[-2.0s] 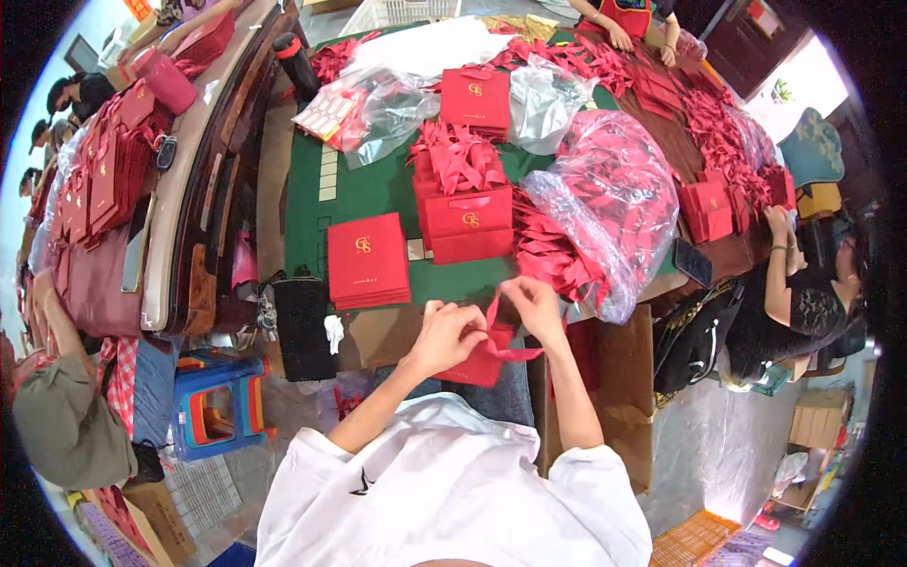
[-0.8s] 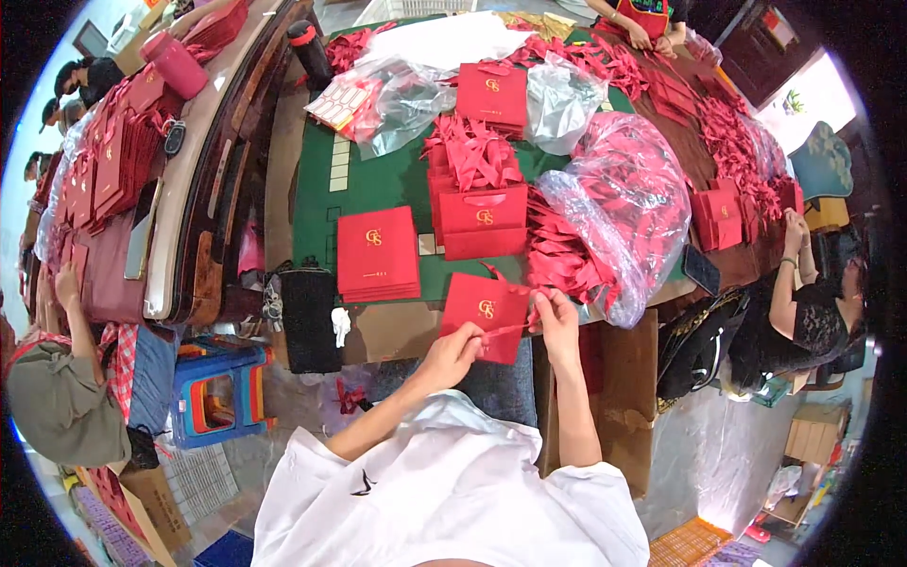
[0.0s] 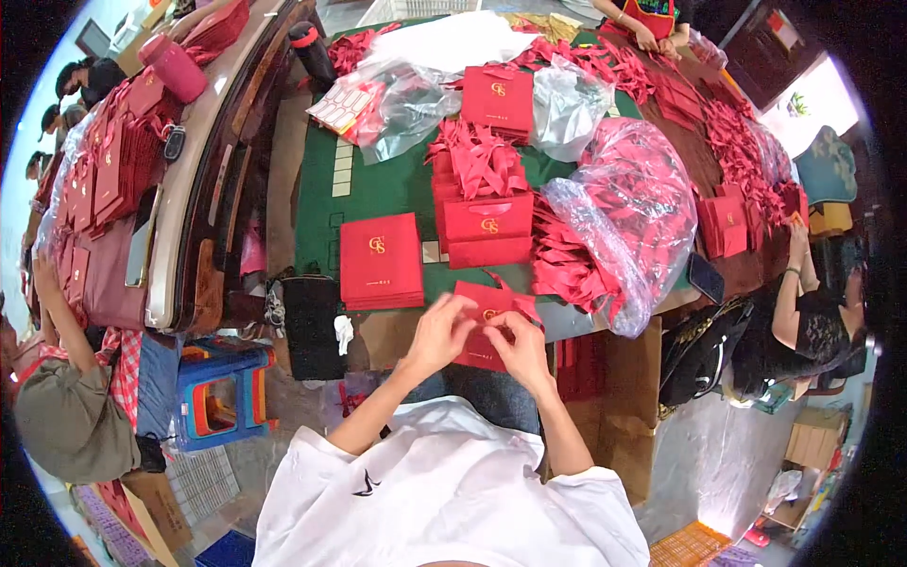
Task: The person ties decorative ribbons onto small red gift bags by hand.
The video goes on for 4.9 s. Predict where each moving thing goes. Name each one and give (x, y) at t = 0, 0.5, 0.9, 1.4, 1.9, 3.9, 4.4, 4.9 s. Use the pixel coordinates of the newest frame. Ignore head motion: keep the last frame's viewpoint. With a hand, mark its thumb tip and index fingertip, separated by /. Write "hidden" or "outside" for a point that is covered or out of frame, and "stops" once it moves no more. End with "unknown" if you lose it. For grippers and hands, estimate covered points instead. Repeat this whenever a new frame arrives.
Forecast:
small red gift bag with gold logo: (489, 326) (488, 335) (491, 337) (491, 343) (490, 344) (485, 356) stops
red ribbon: (513, 306) (513, 301) (515, 303) (517, 306) (516, 307) (492, 355) (497, 360) (491, 353)
left hand: (469, 322)/(471, 305) (471, 309)/(474, 294) (472, 305)/(471, 303) (475, 309)/(475, 307) (476, 314)/(477, 313) (476, 335)/(475, 328) (477, 314)/(466, 304) (482, 308)/(478, 309)
right hand: (485, 332)/(490, 325) (495, 316)/(498, 314) (492, 320)/(496, 317) (489, 324)/(494, 324) (481, 328)/(491, 327) (490, 289)/(496, 292) (496, 306)/(505, 302) (498, 304)/(499, 300)

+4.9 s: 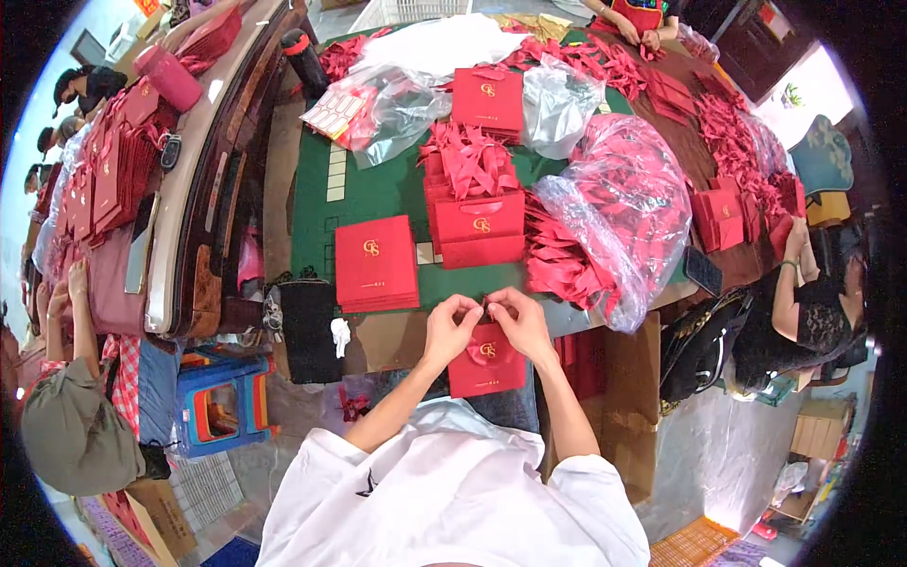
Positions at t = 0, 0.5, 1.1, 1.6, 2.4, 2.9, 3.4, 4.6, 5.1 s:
small red gift bag with gold logo: (486, 357) (488, 359) (493, 346) (486, 355) (463, 336) (480, 334) (479, 327) (479, 327) (485, 335)
red ribbon: (486, 352) (486, 352) (511, 331) (520, 296) (467, 290) stops
red ribbon: hidden hidden hidden hidden hidden (551, 287) (501, 323) (498, 356) (485, 378)
left hand: (478, 308)/(474, 309) (485, 311)/(484, 312) (482, 362)/(485, 319) (470, 374)/(473, 334) (483, 367)/(489, 333) (495, 350)/(506, 334) (464, 324)/(489, 329) (490, 367)/(499, 364) (481, 320)/(482, 295)
right hand: (494, 304)/(495, 300) (494, 310)/(496, 307) (519, 288)/(518, 293) (532, 268)/(537, 269) (500, 308)/(493, 297) (539, 293)/(541, 286) (477, 361)/(477, 350) (514, 317)/(507, 310) (504, 316)/(508, 312)

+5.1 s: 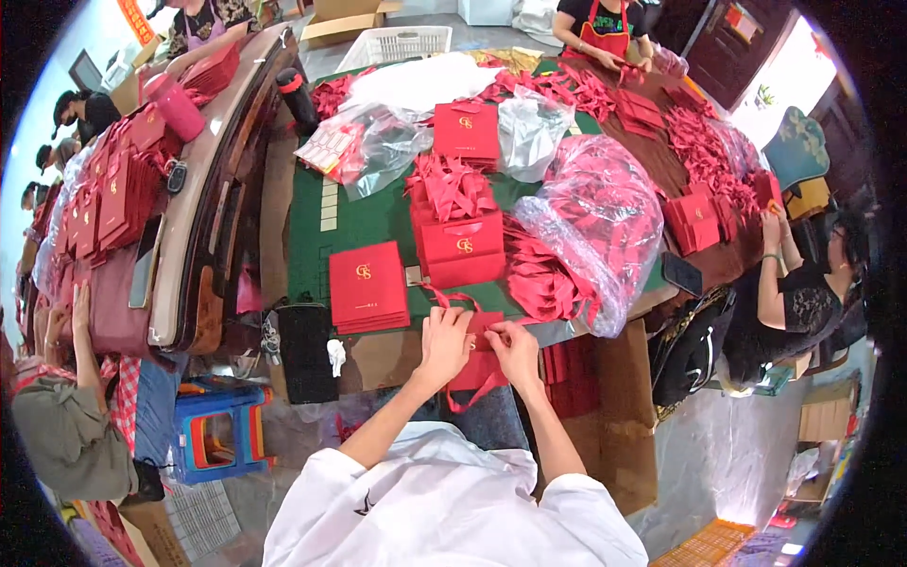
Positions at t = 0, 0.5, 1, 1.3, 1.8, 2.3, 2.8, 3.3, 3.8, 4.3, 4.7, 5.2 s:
red ribbon: (478, 393) (481, 375) (479, 372) (485, 373) (488, 355) (481, 349) (479, 325) (502, 340) (485, 340) (510, 336) stops
left hand: (470, 337)/(469, 313) (472, 340)/(473, 323) (468, 342)/(475, 330) (471, 340)/(469, 329) (479, 345)/(479, 339) (470, 338)/(474, 330) (471, 330)/(469, 319) (469, 322)/(466, 309) (457, 359)/(460, 350) (456, 355)/(456, 343) (444, 350)/(444, 332) (445, 347)/(441, 330)
right hand: (492, 332)/(495, 329) (492, 335)/(496, 333) (485, 333)/(490, 332) (492, 326)/(494, 322) (487, 331)/(489, 329) (485, 324)/(491, 327) (521, 304)/(522, 300) (472, 359)/(479, 362) (512, 322)/(516, 332) (464, 361)/(468, 350) (466, 349)/(470, 344) (467, 347)/(472, 342)

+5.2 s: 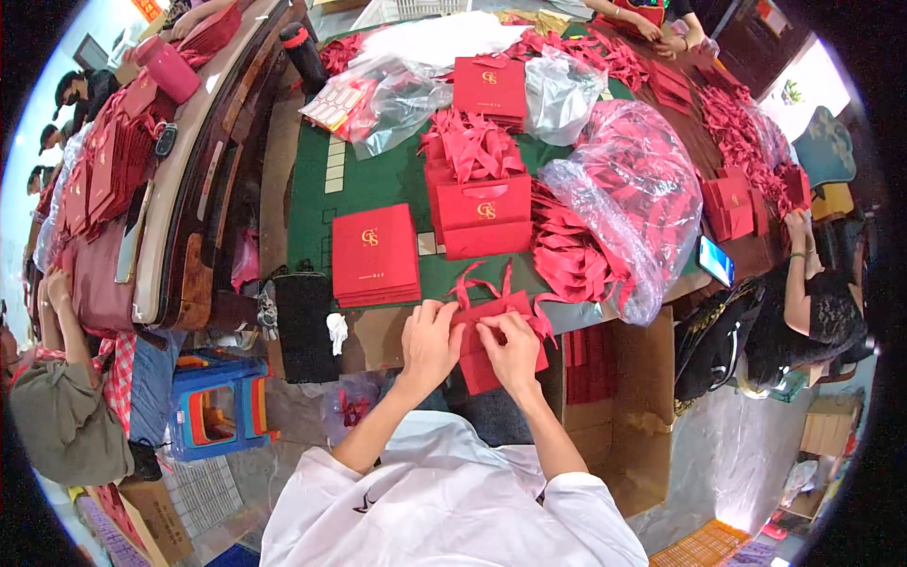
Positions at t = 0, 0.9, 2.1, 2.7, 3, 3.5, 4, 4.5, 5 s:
small red gift bag with gold logo: (496, 342) (501, 340) (498, 351) (495, 354) (494, 354) (496, 355) (498, 355) (503, 353) (489, 269)
red ribbon: (478, 281) (478, 281) (478, 281) (478, 281) (478, 281) (478, 281) (478, 281) (540, 295) hidden
red ribbon: (536, 318) (532, 315) (505, 363) (494, 350) (497, 353) (499, 354) (499, 356) (531, 311) (500, 203)
left hand: (459, 326)/(456, 307) (464, 326)/(465, 319) (488, 337)/(482, 332) (477, 323)/(467, 317) (482, 314)/(473, 301) (488, 298)/(482, 293) (494, 307)/(488, 300) (490, 368)/(476, 318) (459, 268)/(446, 234)
right hand: (483, 327)/(489, 322) (483, 332)/(491, 332) (487, 320)/(490, 316) (515, 263)/(515, 263) (517, 285)/(536, 285) (513, 293)/(516, 287) (503, 299)/(501, 295) (544, 258)/(541, 256) (570, 273)/(567, 263)

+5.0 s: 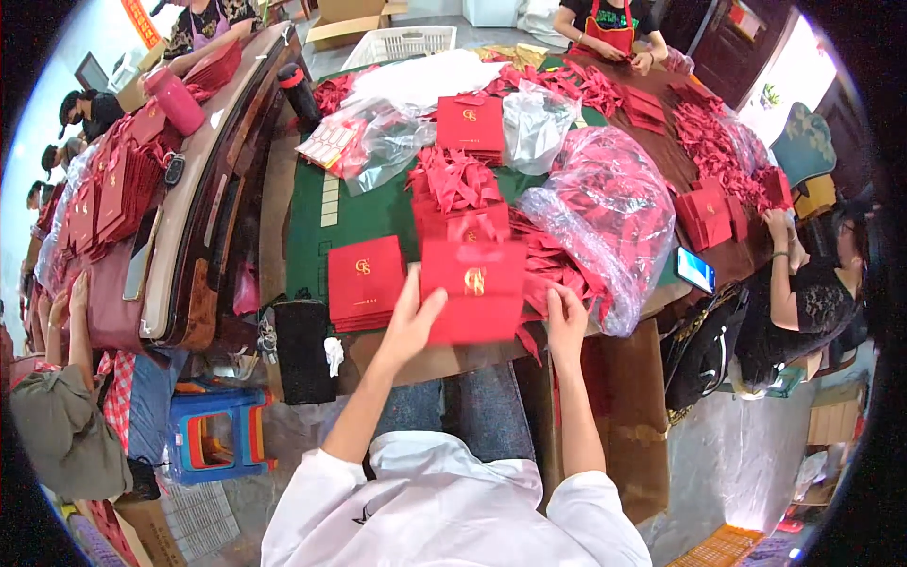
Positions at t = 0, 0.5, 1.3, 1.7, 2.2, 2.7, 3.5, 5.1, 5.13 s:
small red gift bag with gold logo: (472, 291) (473, 264) stops
small red gift bag with gold logo: (367, 278) (367, 278) (373, 280) (379, 295) (420, 367) (421, 356) (466, 373) stops
small red gift bag with gold logo: hidden hidden hidden hidden (374, 331) (382, 331) (396, 338) stops
red ribbon: (529, 333) (527, 331) (526, 330) (528, 330) (523, 346) (525, 343) (542, 345) stops
left hand: (444, 291)/(432, 261) (454, 272)/(428, 255) (369, 258)/(355, 234) (381, 272)/(369, 256) (431, 340)/(424, 329) (428, 333)/(425, 322) (469, 352)/(473, 340) (473, 357)/(483, 345) (473, 357)/(482, 345)
right hand: (550, 292)/(547, 283) (530, 361)/(544, 349) (507, 370)/(511, 357) (516, 363)/(514, 349) (489, 372)/(492, 364) (482, 355)/(484, 351) (492, 358)/(498, 357) stops

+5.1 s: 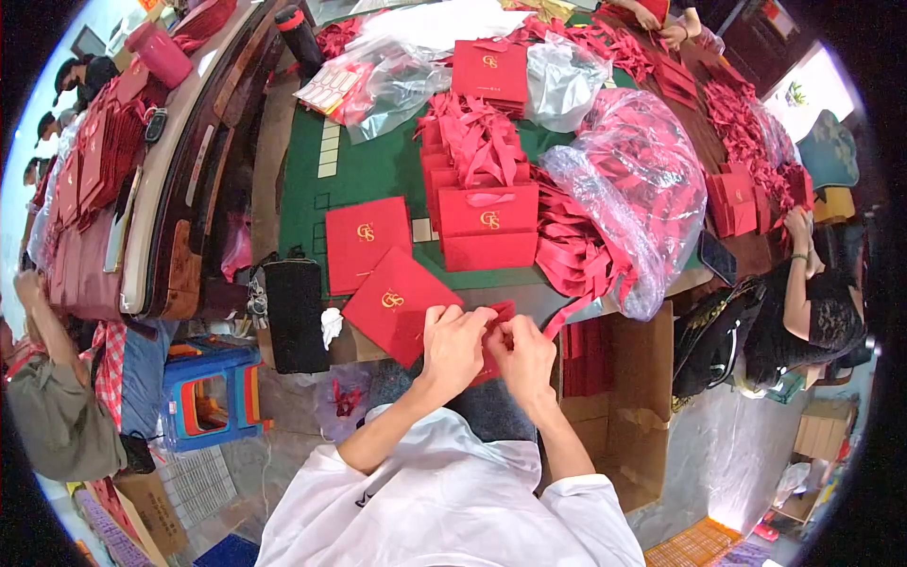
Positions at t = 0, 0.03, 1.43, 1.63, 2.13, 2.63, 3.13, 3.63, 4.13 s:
small red gift bag with gold logo: (479, 344) (479, 344) (486, 349) (487, 350) (480, 338) (489, 326) stops
red ribbon: (561, 318) (561, 318) (527, 361) (528, 362) (494, 305) (519, 313) (515, 336) (525, 300) (524, 294)
left hand: (482, 330)/(493, 318) (482, 330)/(493, 317) (492, 337)/(502, 329) (498, 336)/(504, 330) (486, 315)/(481, 308) (500, 312)/(496, 296) (495, 359)/(504, 357) (482, 332)/(489, 347) (459, 301)/(452, 273)
right hand: (497, 333)/(507, 332) (496, 334)/(507, 333) (513, 324)/(515, 320) (507, 322)/(509, 319) (535, 310)/(534, 298) (515, 304)/(518, 311) (528, 284)/(528, 289) (489, 346)/(490, 324) (489, 319)/(492, 312)

